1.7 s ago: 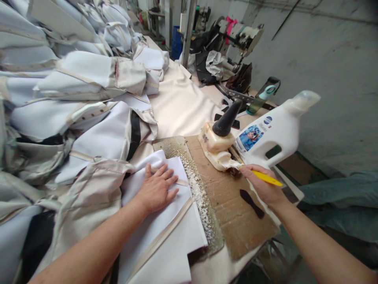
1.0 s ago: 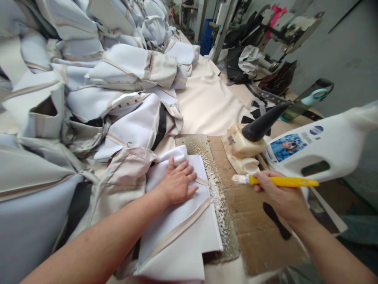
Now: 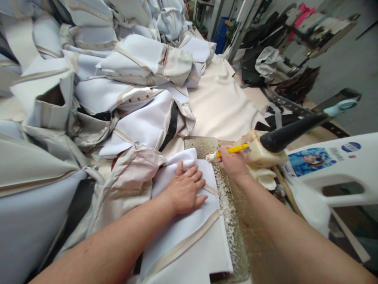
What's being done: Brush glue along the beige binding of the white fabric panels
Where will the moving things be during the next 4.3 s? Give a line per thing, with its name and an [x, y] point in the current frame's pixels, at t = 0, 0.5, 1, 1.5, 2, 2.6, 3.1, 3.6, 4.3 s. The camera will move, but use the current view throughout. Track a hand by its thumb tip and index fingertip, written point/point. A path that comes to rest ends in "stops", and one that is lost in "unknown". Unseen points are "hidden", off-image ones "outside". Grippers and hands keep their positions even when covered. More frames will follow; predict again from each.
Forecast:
yellow-handled glue brush: [229, 151] [243, 192] [238, 179] [245, 210] [250, 226] [254, 215] [265, 283] outside outside
white fabric panel with beige binding: [174, 221] [174, 222] [174, 222] [172, 220] [171, 218] [171, 215] [170, 214] [170, 213] [171, 211]
left hand: [207, 198]/[206, 183] [208, 198]/[207, 184] [208, 198]/[206, 184] [208, 198]/[206, 184] [208, 198]/[206, 185] [208, 198]/[206, 186] [208, 198]/[206, 186] [208, 198]/[205, 186] [209, 180]/[208, 166]
right hand: [221, 152]/[221, 160] [227, 185]/[229, 197] [225, 173]/[224, 180] [230, 202]/[231, 214] [233, 212]/[237, 229] [240, 206]/[238, 217] [248, 255]/[245, 268] [251, 268]/[246, 279] [270, 278]/[259, 279]

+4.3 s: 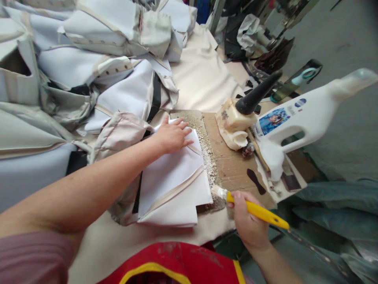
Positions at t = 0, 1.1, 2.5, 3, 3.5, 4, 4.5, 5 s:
yellow-handled glue brush: [251, 208] [254, 173] [210, 111] [207, 111] [209, 109] [219, 129] [218, 131] [213, 119]
white fabric panel with beige binding: [161, 170] [156, 169] [163, 157] stops
left hand: [191, 142]/[190, 132] [171, 118]/[169, 115] [191, 139]/[191, 135] stops
right hand: [233, 195]/[228, 200] [246, 162]/[239, 166] [206, 110]/[205, 117] [202, 112]/[203, 120] [204, 109]/[204, 117] [208, 128]/[209, 138] [207, 130]/[209, 140] [206, 119]/[207, 127]

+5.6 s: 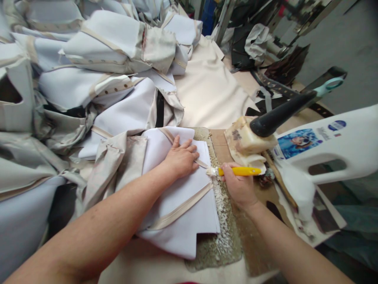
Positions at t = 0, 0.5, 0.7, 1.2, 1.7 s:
yellow-handled glue brush: [235, 171] [235, 194] [239, 186] [236, 217] [242, 246]
right hand: [224, 167]/[223, 177] [223, 185]/[225, 198] [229, 184]/[227, 194] [223, 204]/[224, 217] [231, 232]/[229, 244]

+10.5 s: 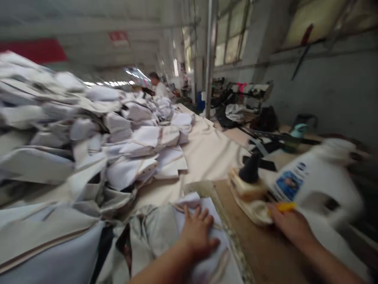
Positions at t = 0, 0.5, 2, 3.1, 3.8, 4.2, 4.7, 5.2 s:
yellow-handled glue brush: [280, 208] [288, 218] [299, 231] [246, 208] [223, 192] [235, 210] [238, 211] [239, 221]
white fabric panel with beige binding: [183, 246] [184, 261] [183, 264] [187, 272] [187, 268] [187, 268] [186, 265] [186, 262]
left hand: [220, 242]/[216, 220] [220, 236]/[215, 218] [220, 235]/[215, 219] [211, 225]/[209, 221] stops
right hand: [270, 202]/[277, 218] [279, 218]/[276, 215] [284, 222]/[282, 221] [235, 204]/[235, 211] [217, 193]/[218, 201] [224, 210]/[226, 219] [225, 207]/[227, 216] [231, 217]/[231, 226]

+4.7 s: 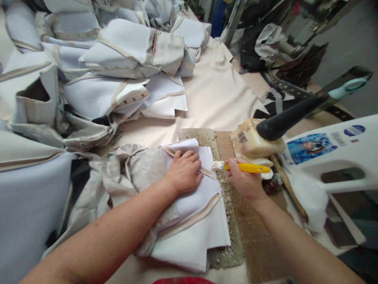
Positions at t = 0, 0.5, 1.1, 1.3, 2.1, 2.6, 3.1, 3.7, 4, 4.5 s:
yellow-handled glue brush: [242, 167] [239, 176] [249, 189] [256, 206] [252, 234] [254, 242] [270, 281] [254, 206] [248, 189] [222, 135]
white fabric panel with beige binding: [171, 204] [171, 201] [173, 199] [173, 198] [173, 193] [173, 192] [173, 192] [172, 197] [170, 200] [175, 203]
left hand: [203, 175]/[199, 168] [202, 175]/[199, 168] [203, 176]/[200, 170] [209, 211]/[214, 200] [209, 225]/[215, 213] [209, 227]/[216, 214] [209, 227]/[215, 213] [208, 229]/[213, 218] [208, 236]/[214, 218] [198, 192]/[205, 177]
right hand: [228, 161]/[224, 168] [231, 171]/[227, 178] [236, 183]/[232, 193] [241, 192]/[236, 200] [237, 220]/[238, 236] [237, 226]/[236, 239] [247, 259]/[245, 272] [239, 199]/[233, 204] [235, 181]/[230, 189] [218, 132]/[216, 140]

